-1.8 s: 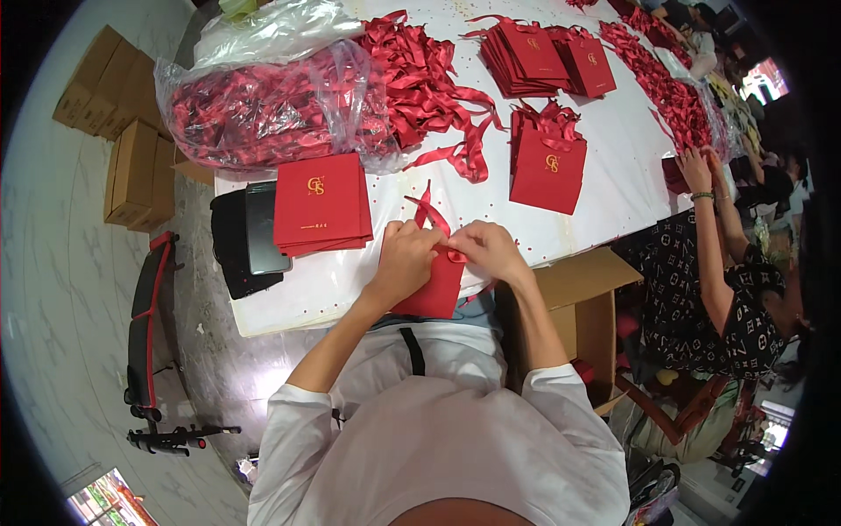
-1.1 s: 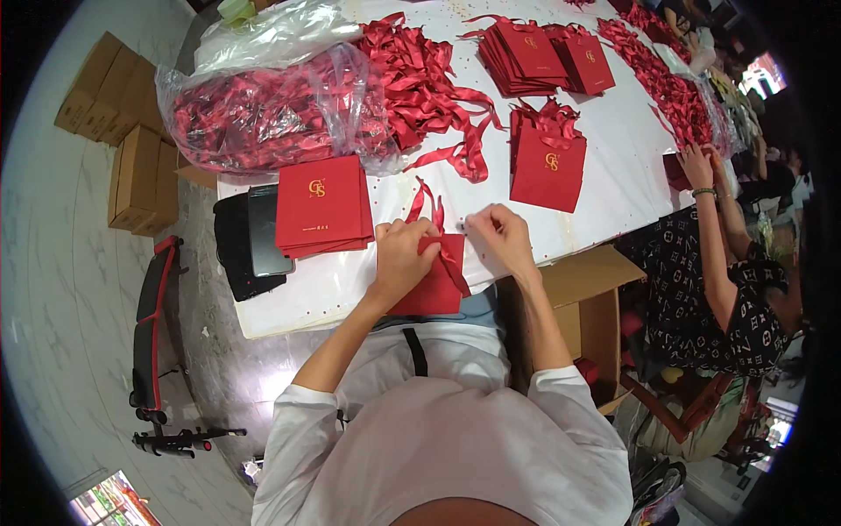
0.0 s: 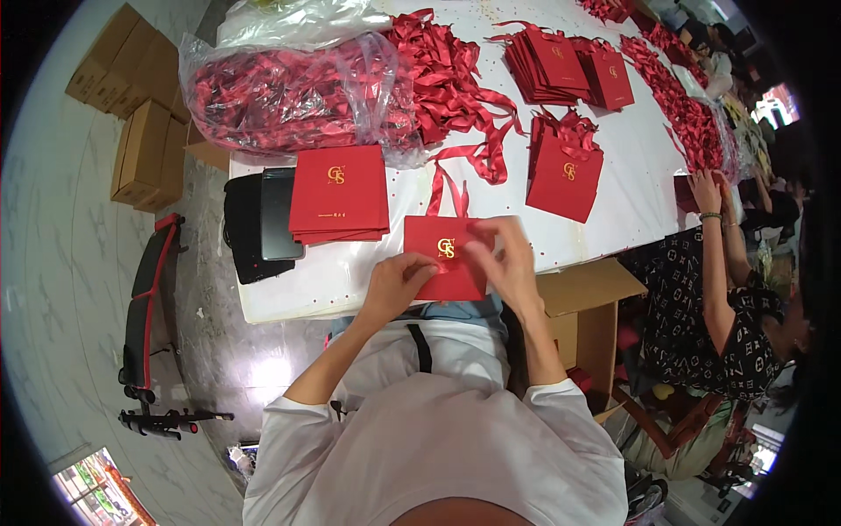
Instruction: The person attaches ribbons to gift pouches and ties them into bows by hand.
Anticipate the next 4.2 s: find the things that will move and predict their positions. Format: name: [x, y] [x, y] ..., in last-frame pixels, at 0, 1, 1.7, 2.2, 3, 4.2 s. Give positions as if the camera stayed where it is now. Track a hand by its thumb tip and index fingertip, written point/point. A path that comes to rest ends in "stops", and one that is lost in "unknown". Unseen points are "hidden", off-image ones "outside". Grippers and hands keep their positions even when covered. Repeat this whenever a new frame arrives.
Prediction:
red gift pouch with gold logo: [445, 258] [455, 264] [465, 268] [468, 266] [460, 279] [462, 280]
red satin ribbon: [459, 256] [485, 224] [467, 241] [455, 252] [481, 274] [493, 270]
left hand: [431, 270]/[427, 263] [443, 252]/[434, 218] [435, 244]/[435, 236] [445, 243]/[438, 236] [449, 253]/[446, 248] [456, 213]/[453, 213]
right hand: [472, 247]/[483, 228] [452, 239]/[458, 235] [446, 246]/[454, 245] [458, 243]/[459, 236] [447, 229]/[451, 232] [466, 212]/[465, 214]

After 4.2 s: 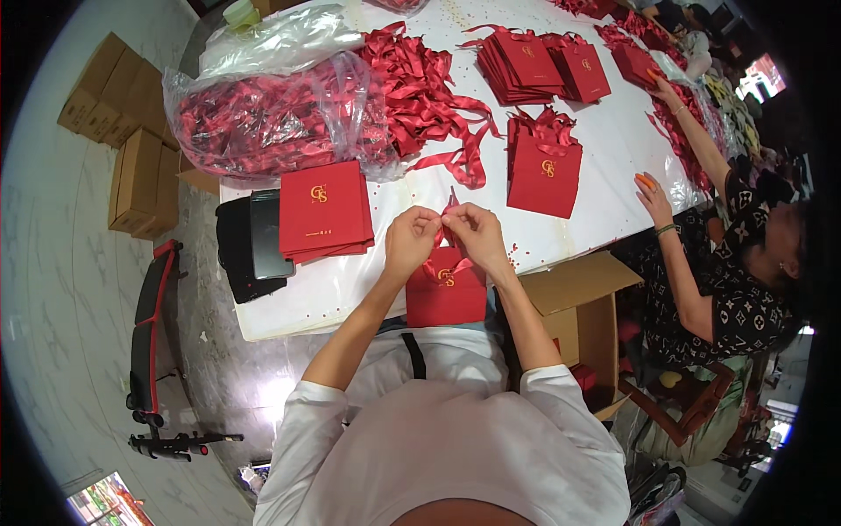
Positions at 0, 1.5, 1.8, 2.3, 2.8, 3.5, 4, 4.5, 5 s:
red gift pouch with gold logo: [445, 285] [528, 195] [541, 174] [537, 186] stops
red gift pouch with gold logo: [322, 206] [322, 206] [322, 206] [322, 206] [326, 212] [414, 241] stops
red satin ribbon: [447, 270] [540, 164] [553, 144] [549, 152] stops
red satin ribbon: hidden hidden hidden hidden hidden [474, 168] [472, 161] [482, 186] [449, 211]
left hand: [437, 220]/[435, 221] [401, 255]/[394, 232] outside unknown
right hand: [446, 218]/[446, 220] [559, 192]/[560, 187] [571, 175]/[583, 173] [367, 218]/[386, 205] [359, 213]/[371, 211] [460, 240]/[467, 240] [462, 180]/[470, 174] [490, 210]/[495, 210] [469, 261]/[460, 260]

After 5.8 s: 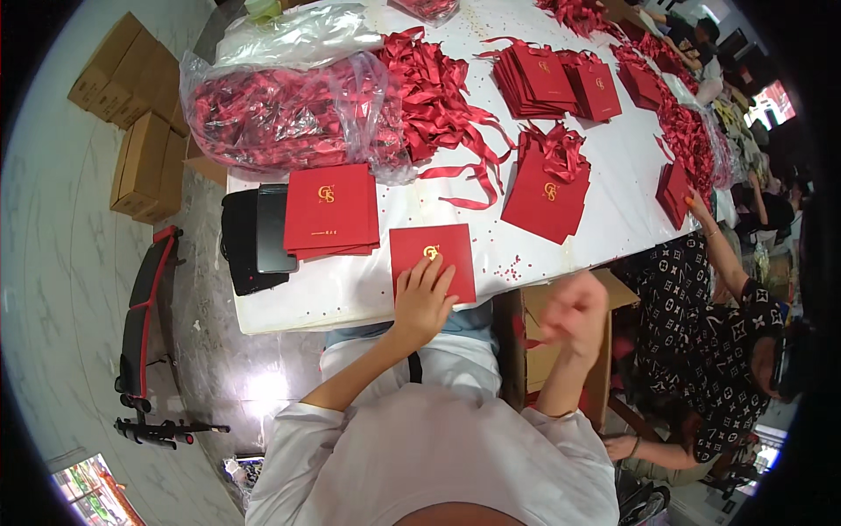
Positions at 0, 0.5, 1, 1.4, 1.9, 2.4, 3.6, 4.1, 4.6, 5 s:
red gift pouch with gold logo: [432, 264] [438, 277] [437, 281] [435, 282] [426, 283] [434, 286] [435, 270] [435, 270] [448, 273] [454, 272]
red satin ribbon: [534, 342] [478, 319] [481, 320] [482, 319] [474, 299] [466, 265] [461, 256] [468, 244] [484, 237] [484, 238]
left hand: [454, 299]/[452, 267] [443, 261]/[441, 230] [446, 259]/[447, 242] [446, 258]/[448, 247] [447, 265]/[459, 262] [454, 265]/[450, 256] [428, 280]/[430, 274] [426, 276]/[426, 269] [430, 284]/[417, 257] [433, 260]/[427, 232]
right hand: [555, 306]/[564, 304] [468, 250]/[467, 245] [460, 255]/[466, 253] [456, 252]/[465, 251] [467, 254]/[465, 259] [484, 217]/[481, 222] [479, 245]/[489, 241] [431, 287]/[431, 274] [448, 253]/[454, 250] [442, 250]/[448, 246]

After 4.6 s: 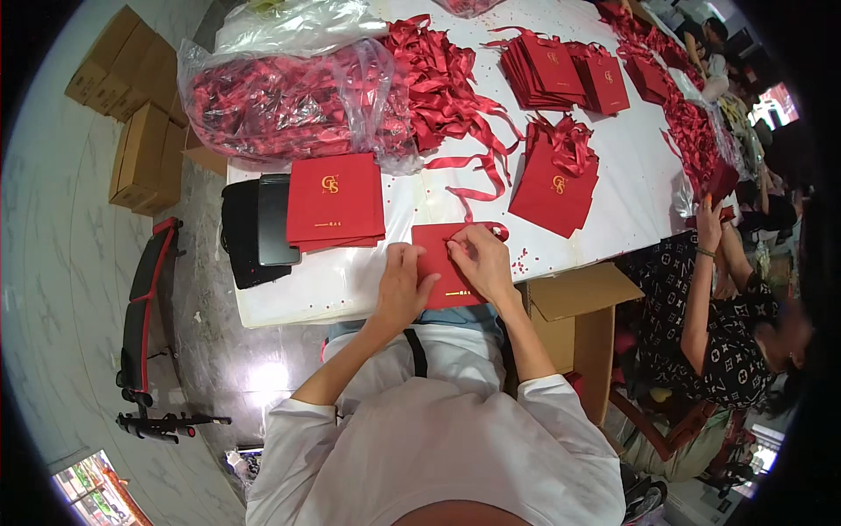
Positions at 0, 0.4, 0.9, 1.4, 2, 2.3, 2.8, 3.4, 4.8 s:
red gift pouch with gold logo: [452, 266] [458, 264] [458, 267] [454, 274] [443, 284] [443, 289] [442, 288] [446, 287] [428, 273]
red satin ribbon: [489, 229] [489, 230] [481, 233] [455, 246] [458, 280] [455, 273] [452, 273] [454, 271] [456, 211]
left hand: [433, 276]/[421, 248] [437, 252]/[431, 223] [433, 241]/[431, 234] [438, 245]/[431, 236] [439, 251]/[438, 246] [434, 244]/[429, 237] [439, 223]/[432, 218] [439, 226]/[438, 222] [431, 301]/[442, 262]
right hand: [452, 245]/[459, 241] [446, 242]/[452, 238] [441, 247]/[450, 250] [454, 245]/[456, 237] [440, 234]/[442, 240] [461, 202]/[464, 203] [456, 220]/[462, 216] [451, 220]/[452, 219] [472, 196]/[476, 195]

